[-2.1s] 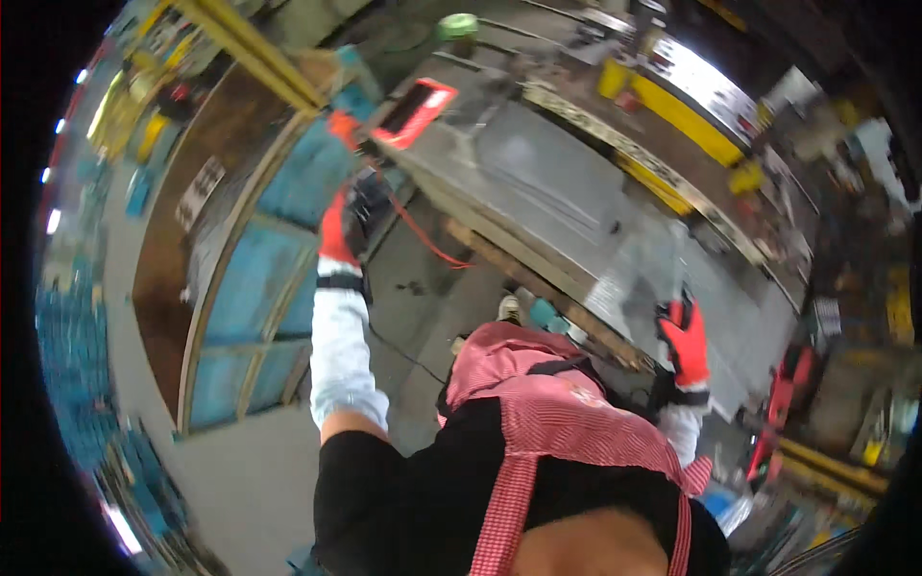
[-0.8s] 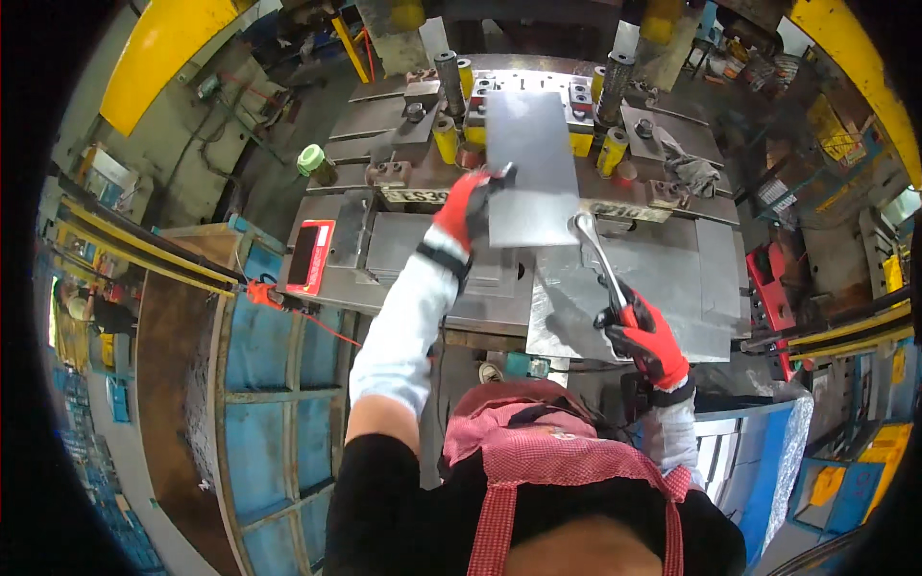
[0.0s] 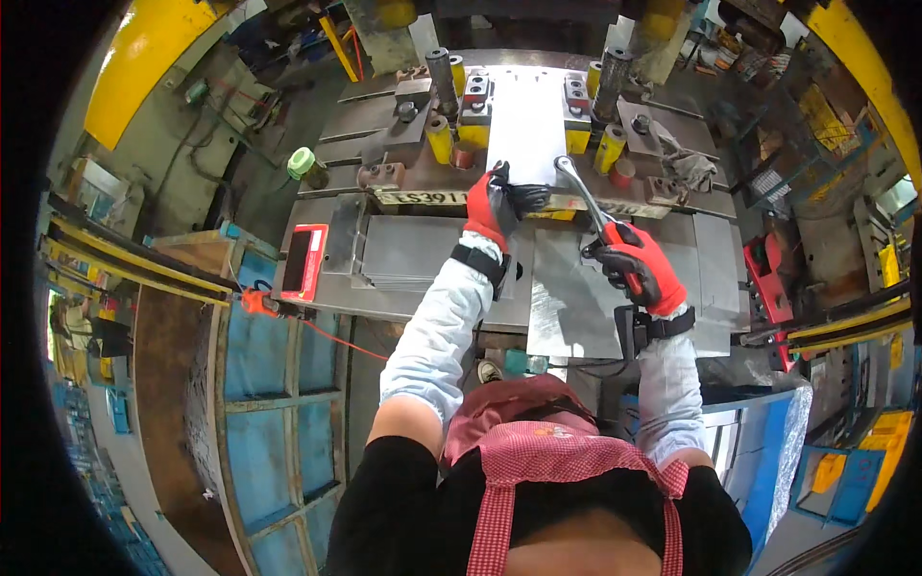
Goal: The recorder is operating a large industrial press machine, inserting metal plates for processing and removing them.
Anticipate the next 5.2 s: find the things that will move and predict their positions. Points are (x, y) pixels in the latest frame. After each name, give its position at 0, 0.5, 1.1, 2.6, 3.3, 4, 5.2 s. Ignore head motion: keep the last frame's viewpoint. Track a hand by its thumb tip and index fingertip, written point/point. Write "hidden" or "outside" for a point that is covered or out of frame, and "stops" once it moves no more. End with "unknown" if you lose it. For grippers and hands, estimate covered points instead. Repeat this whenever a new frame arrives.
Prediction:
red-handled magnetic pickup tool: (592, 206) (674, 303) (673, 309) (659, 317) (608, 185) (658, 277) (672, 298)
rectangular metal plate: (526, 130) (529, 128) (527, 126) (517, 122) (521, 129) (523, 134) (527, 104)
small stamped metal part: hidden hidden hidden hidden hidden (624, 230) (609, 252)
left hand: (503, 165)/(523, 161) (499, 159)/(515, 155) (495, 157)/(509, 154) (479, 157)/(489, 152) (495, 164)/(509, 160) (499, 166)/(515, 163) (466, 320)/(453, 297)
right hand: (607, 255)/(601, 252) (659, 330)/(659, 325) (655, 335)/(658, 324) (645, 333)/(649, 333) (616, 239)/(616, 208) (659, 306)/(656, 285) (666, 324)/(659, 313)

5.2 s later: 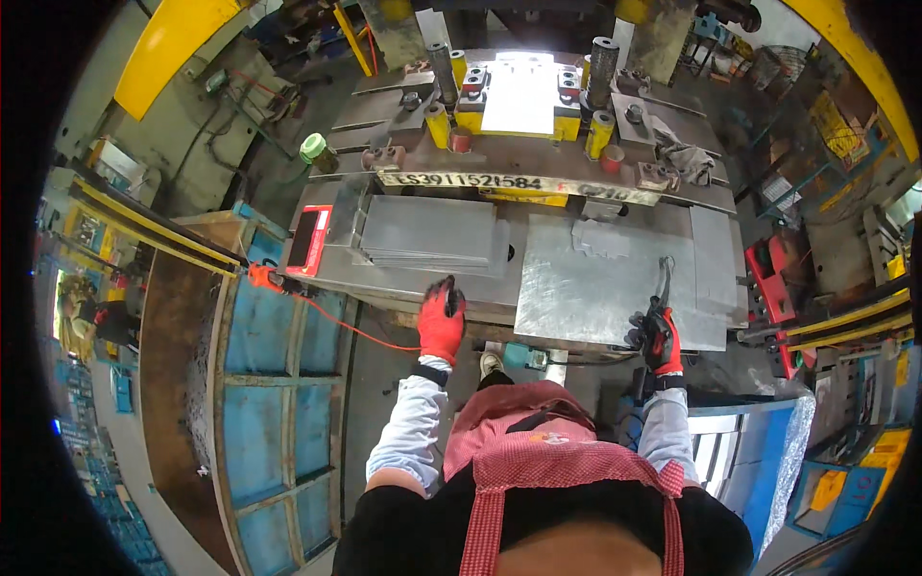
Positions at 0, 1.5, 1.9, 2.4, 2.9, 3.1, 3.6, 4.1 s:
red-handled magnetic pickup tool: (666, 288) (661, 293) (664, 297) (638, 218) (573, 107) (639, 228) (660, 255) (559, 263)
rectangular metal plate: (520, 95) (520, 95) (520, 95) (520, 95) (524, 100) (523, 98) (459, 179) (509, 264)
small stamped metal part: hidden hidden hidden hidden hidden (613, 173) (601, 240) (601, 240)
left hand: (458, 297)/(447, 275) (457, 305)/(451, 278) (460, 304)/(454, 280) (468, 288)/(460, 282) (500, 130)/(522, 126) (506, 122)/(521, 121) (401, 175)/(407, 162) (461, 175)/(479, 167)
right hand: (659, 314)/(653, 303) (661, 309)/(653, 300) (660, 314)/(654, 303) (634, 262)/(641, 233) (583, 151)/(576, 139) (641, 280)/(643, 244) (649, 302)/(661, 268) (583, 311)/(573, 268)

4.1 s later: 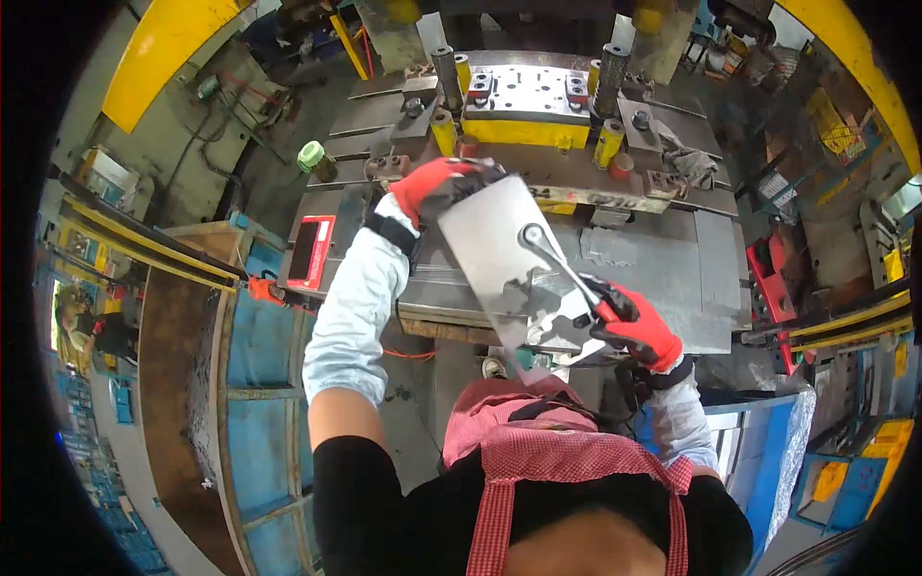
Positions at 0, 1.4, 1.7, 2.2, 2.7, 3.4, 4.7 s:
red-handled magnetic pickup tool: (573, 276) (659, 290) (658, 290) (658, 288) (658, 289) (654, 237) (634, 289)
rectangular metal plate: (521, 276) (524, 120) (523, 120) (525, 119) (524, 119) (524, 119) (195, 368)
left hand: (471, 187)/(489, 178) (503, 153)/(524, 159) (500, 154)/(518, 154) (498, 153)/(527, 159) (503, 152)/(528, 154) (502, 154)/(529, 160) (230, 413)/(233, 399)
right hand: (599, 324)/(587, 280) (653, 309)/(651, 313) (652, 309)/(651, 312) (650, 309)/(650, 312) (648, 313)/(652, 312) (641, 276)/(648, 248) (638, 302)/(635, 291)

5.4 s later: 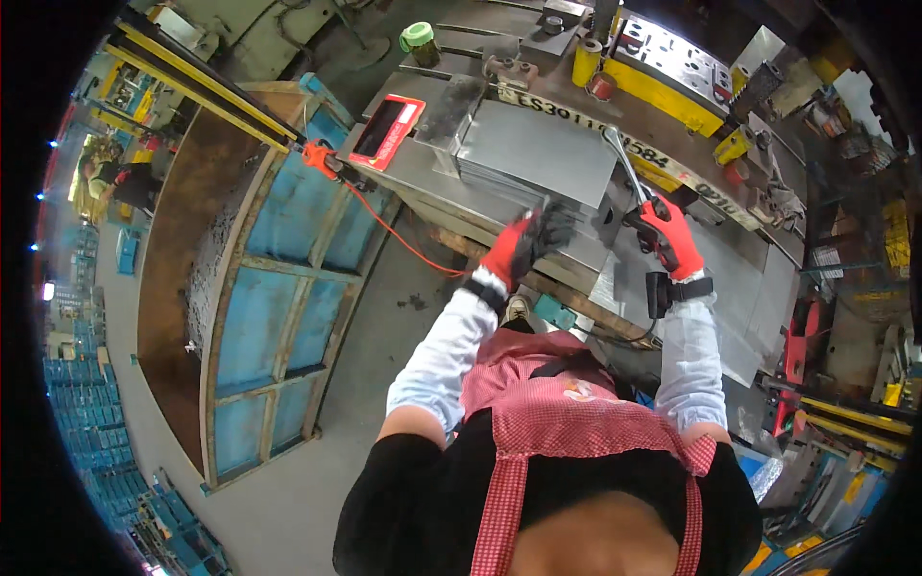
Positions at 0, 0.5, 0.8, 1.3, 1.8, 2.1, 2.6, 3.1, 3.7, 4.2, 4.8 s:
red-handled magnetic pickup tool: (634, 176) (660, 275) (719, 222) (711, 188) (729, 300) (723, 325) (722, 324) (721, 324) (718, 325) (720, 80) (711, 291)
rectangular metal plate: (537, 153) (567, 180) (692, 104) (686, 89) (673, 89) (671, 87) (672, 87) (671, 86) (670, 84) (672, 88) (674, 92)
left hand: (550, 219)/(570, 218) (554, 203)/(560, 196) (646, 90)/(655, 100) (644, 117)/(660, 123) (641, 107)/(655, 113) (641, 107)/(654, 110) (643, 107)/(655, 109) (636, 104)/(652, 108) (644, 106)/(655, 109) (648, 109)/(660, 113) (647, 107)/(663, 122)
right hand: (643, 214)/(641, 208) (674, 333)/(667, 293) (711, 281)/(709, 250) (707, 238)/(703, 228) (717, 321)/(715, 321) (703, 345)/(704, 341) (702, 340)/(705, 340) (702, 342)/(705, 339) (701, 346)/(705, 337) (717, 101)/(709, 96) (702, 324)/(702, 315)

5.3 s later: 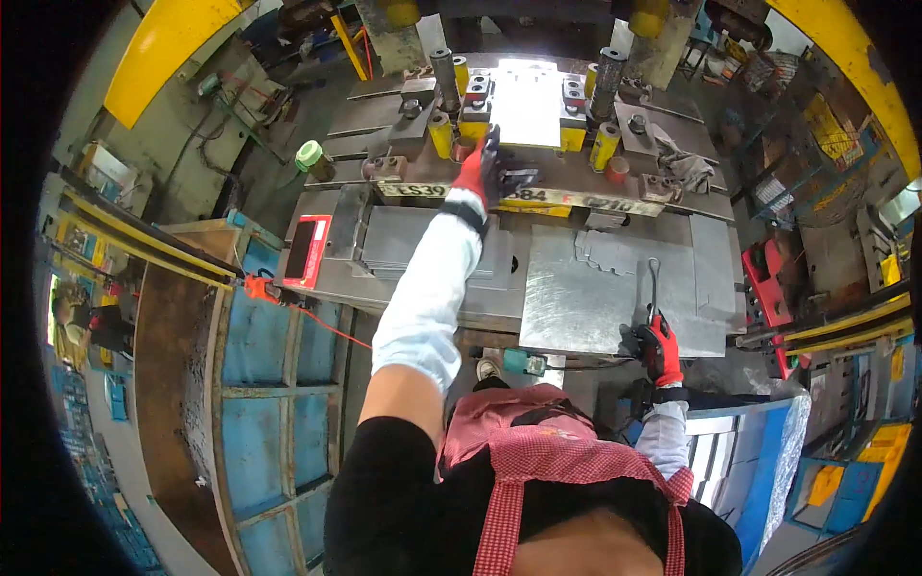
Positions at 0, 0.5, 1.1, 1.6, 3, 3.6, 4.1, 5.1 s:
red-handled magnetic pickup tool: (653, 294) (657, 302) (656, 300) (656, 301) (561, 96) (649, 282) (539, 289) (558, 142)
rectangular metal plate: (526, 104) (521, 102) (521, 102) (521, 102) (521, 102) (514, 110) (497, 258) (524, 127)
left hand: (495, 129)/(516, 138) (469, 323)/(461, 298) (469, 320)/(461, 295) (471, 321)/(462, 294) (511, 171)/(522, 170) (519, 157)/(514, 153) (452, 197)/(461, 192) (501, 163)/(526, 167)
right hand: (646, 324)/(645, 322) (664, 321)/(649, 323) (661, 320)/(649, 328) (658, 322)/(651, 321) (565, 121)/(563, 121) (646, 318)/(651, 307) (589, 330)/(586, 277) (575, 166)/(568, 148)

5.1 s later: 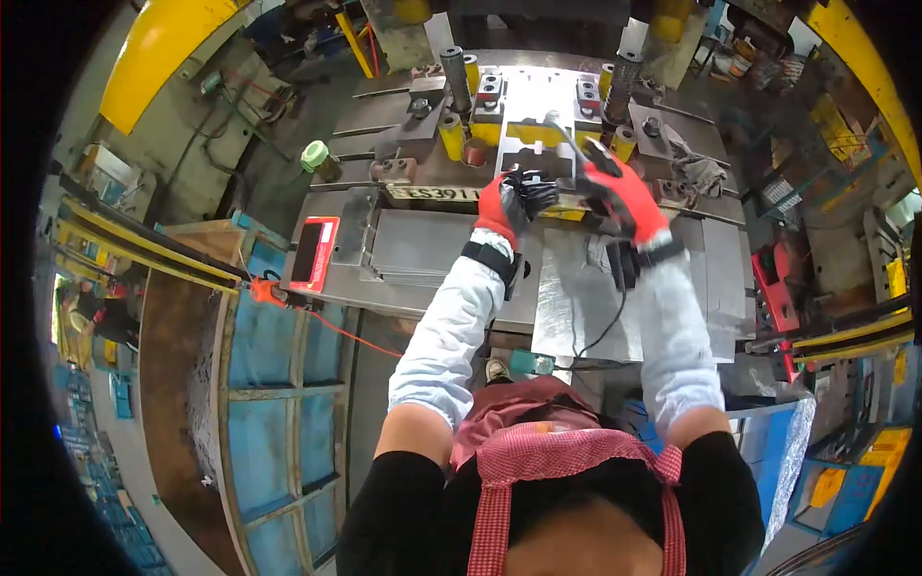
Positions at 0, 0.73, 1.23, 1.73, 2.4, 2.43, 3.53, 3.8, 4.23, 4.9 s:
red-handled magnetic pickup tool: (573, 147) (678, 310) (678, 311) (678, 311) (678, 311) (680, 311) (659, 276) (668, 296) (616, 264) (521, 228)
rectangular metal plate: (537, 130) (544, 126) (544, 124) (545, 125) (545, 125) (549, 126) (478, 226) (381, 311) (197, 373) hidden
left hand: (515, 167)/(540, 171) (512, 163)/(525, 161) (509, 159)/(526, 159) (515, 157)/(535, 158) (511, 158)/(529, 159) (510, 158)/(528, 160) (433, 283)/(441, 280) (363, 388)/(362, 381) (258, 355)/(268, 343) (440, 255)/(454, 241)
right hand: (592, 172)/(583, 153) (666, 335)/(668, 329) (666, 333)/(669, 331) (667, 335)/(670, 332) (672, 329)/(671, 328) (672, 330)/(671, 328) (666, 308)/(668, 287) (669, 322)/(667, 317) (625, 307)/(629, 283) (546, 264)/(541, 236)

